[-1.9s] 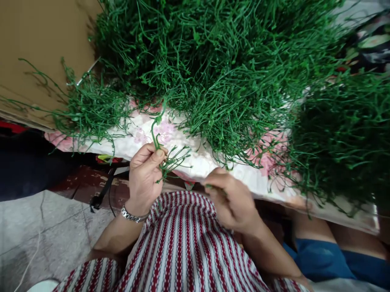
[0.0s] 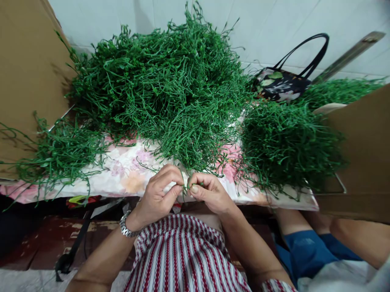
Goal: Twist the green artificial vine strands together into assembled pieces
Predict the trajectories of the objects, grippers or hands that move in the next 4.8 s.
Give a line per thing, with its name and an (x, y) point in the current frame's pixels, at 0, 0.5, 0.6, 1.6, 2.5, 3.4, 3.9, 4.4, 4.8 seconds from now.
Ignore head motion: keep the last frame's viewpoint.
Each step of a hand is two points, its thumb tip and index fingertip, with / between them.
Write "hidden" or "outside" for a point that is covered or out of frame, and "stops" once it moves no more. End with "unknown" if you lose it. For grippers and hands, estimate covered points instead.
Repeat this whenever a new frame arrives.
green artificial vine sprig: (185, 189) (186, 193) (187, 192) (182, 197) (153, 219) (182, 196) (181, 202) (181, 200) (181, 195)
left hand: (181, 186)/(184, 188) (183, 187)/(186, 190) (182, 188)/(186, 191) (188, 193)/(186, 197) (173, 191)/(171, 198) (182, 188)/(183, 190) (175, 199)/(176, 207) (179, 197)/(178, 202) (181, 192)/(181, 193)
right hand: (190, 188)/(191, 193) (189, 195)/(187, 185) (190, 192)/(187, 187) (195, 190)/(190, 191) (187, 206)/(190, 210) (181, 195)/(181, 194) (184, 202)/(182, 205) (186, 195)/(186, 198) (182, 193)/(177, 196)

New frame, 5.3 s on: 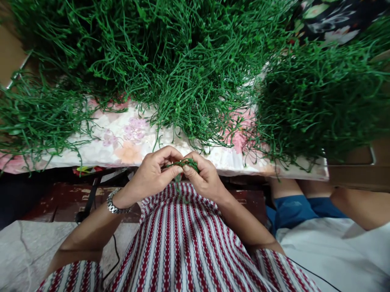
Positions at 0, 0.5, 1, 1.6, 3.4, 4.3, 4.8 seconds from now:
green artificial vine sprig: (183, 167) (185, 187) (183, 168) (182, 166) hidden hidden hidden
bunch of green artificial vine strands: hidden hidden hidden hidden hidden (210, 26) (167, 38)
left hand: (180, 167)/(183, 162) (179, 188)/(169, 197) (180, 165)/(176, 168) (179, 161)/(175, 165) (65, 104)/(69, 97) (216, 35)/(208, 52) (153, 33)/(156, 26)
right hand: (184, 166)/(185, 170) (185, 189)/(189, 194) (181, 164)/(181, 166) (177, 169)/(179, 172) (357, 71)/outside (382, 87)/(388, 72) (218, 87)/(217, 76)

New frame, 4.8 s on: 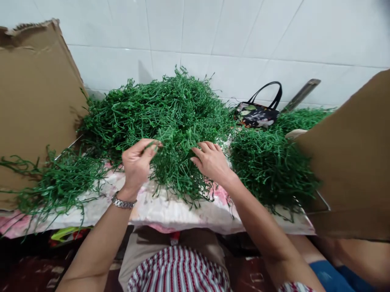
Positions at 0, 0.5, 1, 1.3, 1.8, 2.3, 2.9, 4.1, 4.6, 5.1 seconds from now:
bunch of green artificial vine strands: (162, 146) (136, 151) (114, 173) (124, 176) (146, 173) (143, 169) (150, 167) hidden (122, 207) (162, 205)
left hand: (156, 145)/(158, 142) (126, 152)/(129, 154) (88, 180)/(95, 180) (118, 181)/(118, 183) (148, 175)/(143, 171) (138, 159)/(139, 161) (148, 165)/(152, 160) unknown
right hand: (193, 158)/(192, 151) (189, 168)/(185, 161) (200, 149)/(199, 148) (197, 155)/(193, 152) (204, 159)/(200, 156) (201, 164)/(194, 160) (213, 163)/(206, 160) (170, 173)/(166, 166) (165, 204)/(164, 206) (176, 201)/(175, 206)

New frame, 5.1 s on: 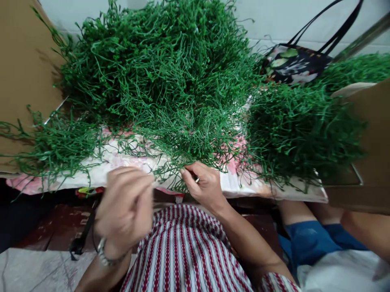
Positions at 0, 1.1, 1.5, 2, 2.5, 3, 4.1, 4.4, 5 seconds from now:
bunch of green artificial vine strands: (168, 173) (172, 187) (170, 185) (171, 185) (173, 195) (168, 207) (166, 202) (173, 190) (177, 191)
right hand: (184, 170)/(183, 174) (176, 184)/(172, 178) (178, 183)/(174, 178) (172, 186)/(169, 173) (177, 189)/(176, 188) (188, 189)/(185, 196) (197, 184)/(195, 190) (172, 189)/(172, 179) (177, 189)/(179, 188)

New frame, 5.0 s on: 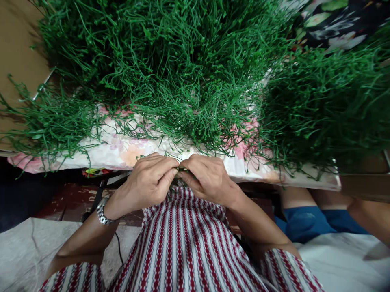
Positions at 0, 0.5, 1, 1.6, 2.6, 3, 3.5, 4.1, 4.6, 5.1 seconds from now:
bunch of green artificial vine strands: (180, 174) (181, 173) (181, 177) (168, 181) (163, 176) (169, 165) (182, 173) (198, 173) (190, 165) (189, 168)
left hand: (174, 169)/(178, 171) (176, 167)/(177, 174) (177, 173)/(175, 181) (162, 189)/(160, 198) (194, 241)/(186, 232) (196, 225)/(188, 222) (206, 238)/(196, 232) (183, 224)/(200, 227) (182, 170)/(186, 160) (182, 172)/(187, 161)
right hand: (180, 172)/(182, 171) (176, 174)/(181, 169) (180, 175)/(182, 173) (200, 195)/(202, 206) (205, 151)/(203, 157) (211, 146)/(212, 150) (218, 153)/(212, 151) (210, 163)/(207, 163) (196, 164)/(197, 163) (193, 171)/(193, 169)

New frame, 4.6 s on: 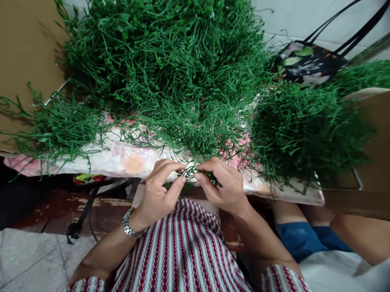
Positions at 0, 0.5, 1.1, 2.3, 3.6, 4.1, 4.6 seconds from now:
bunch of green artificial vine strands: (190, 174) (189, 177) (184, 183) (185, 182) (185, 178) (181, 183) (176, 196)
left hand: (183, 178)/(187, 169) (182, 180)/(188, 170) (184, 186)/(187, 185) (181, 180)/(187, 180) (182, 173)/(184, 174) (181, 185)/(178, 183) (177, 188)/(178, 193)
right hand: (196, 173)/(197, 172) (193, 179)/(193, 178) (188, 187)/(188, 185) (183, 184)/(184, 184) (181, 180)/(183, 179) (184, 184)/(183, 185) (189, 192)/(190, 196)

